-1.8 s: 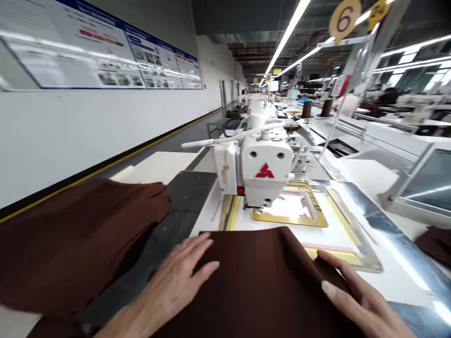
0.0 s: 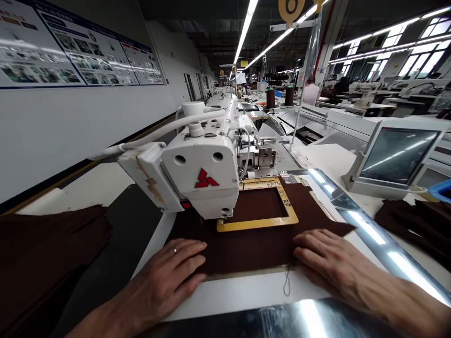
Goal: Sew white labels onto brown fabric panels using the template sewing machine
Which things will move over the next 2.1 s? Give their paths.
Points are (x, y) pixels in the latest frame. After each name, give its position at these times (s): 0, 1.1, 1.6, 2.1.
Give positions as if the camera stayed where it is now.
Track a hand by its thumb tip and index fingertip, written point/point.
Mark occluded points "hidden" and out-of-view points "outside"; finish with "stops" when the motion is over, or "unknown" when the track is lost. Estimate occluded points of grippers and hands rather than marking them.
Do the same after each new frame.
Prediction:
large brown fabric panel: (250, 235) (253, 221) (251, 223) (254, 215)
left hand: (196, 267)/(206, 256) (199, 304)/(203, 254) (195, 304)/(198, 257) (192, 290)/(197, 253)

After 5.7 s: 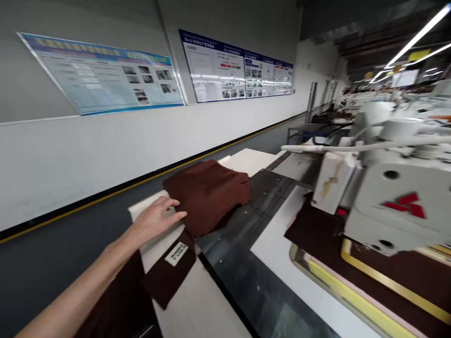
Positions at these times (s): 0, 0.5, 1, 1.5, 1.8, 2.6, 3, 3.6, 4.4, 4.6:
small brown fabric piece with white label: (170, 267) (175, 266) (283, 320) (343, 319) (340, 332) outside outside outside outside outside
left hand: (183, 212)/(178, 206) (179, 250)/(169, 256) (276, 302)/(258, 300) (334, 285)/(339, 271) (351, 296)/(357, 285) outside outside outside (362, 321)/(346, 336) (368, 323)/(352, 320)

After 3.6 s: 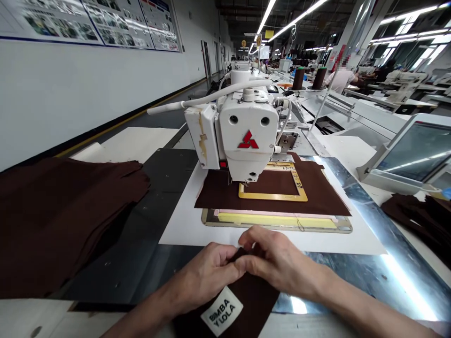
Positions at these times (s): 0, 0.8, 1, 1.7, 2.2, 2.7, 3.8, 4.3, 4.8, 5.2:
small brown fabric piece with white label: (231, 300) (238, 282) (240, 287) (250, 290) (264, 281) (260, 237) (273, 182) stops
left hand: (245, 269)/(230, 278) (243, 243)/(240, 258) (245, 242)/(243, 245) (256, 260)/(250, 265) (260, 253)/(251, 265) (260, 214)/(253, 226) (238, 205)/(246, 196) (236, 204)/(244, 200) (239, 206)/(249, 201) (245, 202)/(254, 194)
right hand: (240, 261)/(244, 255) (282, 247)/(278, 263) (278, 260)/(281, 277) (281, 260)/(283, 283) (276, 240)/(281, 255) unknown

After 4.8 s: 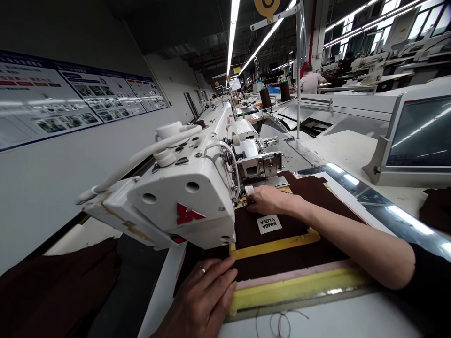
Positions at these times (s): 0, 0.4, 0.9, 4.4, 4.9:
left hand: (228, 285)/(240, 270) (235, 272)/(246, 254) (231, 267)/(241, 260) unknown
right hand: (251, 209)/(251, 206) (249, 209)/(251, 207) (244, 243)/(248, 237) (243, 238)/(241, 224) (243, 246)/(241, 223)

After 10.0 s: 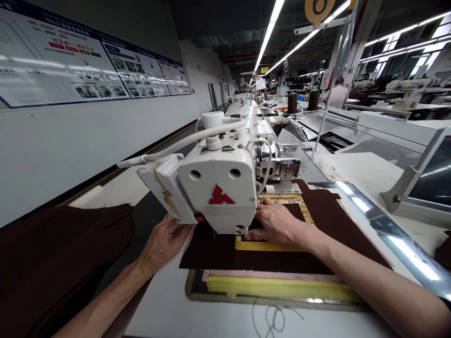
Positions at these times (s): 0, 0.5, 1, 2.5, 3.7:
left hand: (190, 225)/(189, 232) (188, 222)/(185, 233) (188, 223)/(189, 229) (197, 261)/(209, 261) (240, 270)/(249, 249)
right hand: (244, 237)/(247, 221) (243, 232)/(248, 217) (243, 233)/(248, 220) (246, 285)/(242, 250) (249, 275)/(249, 258)

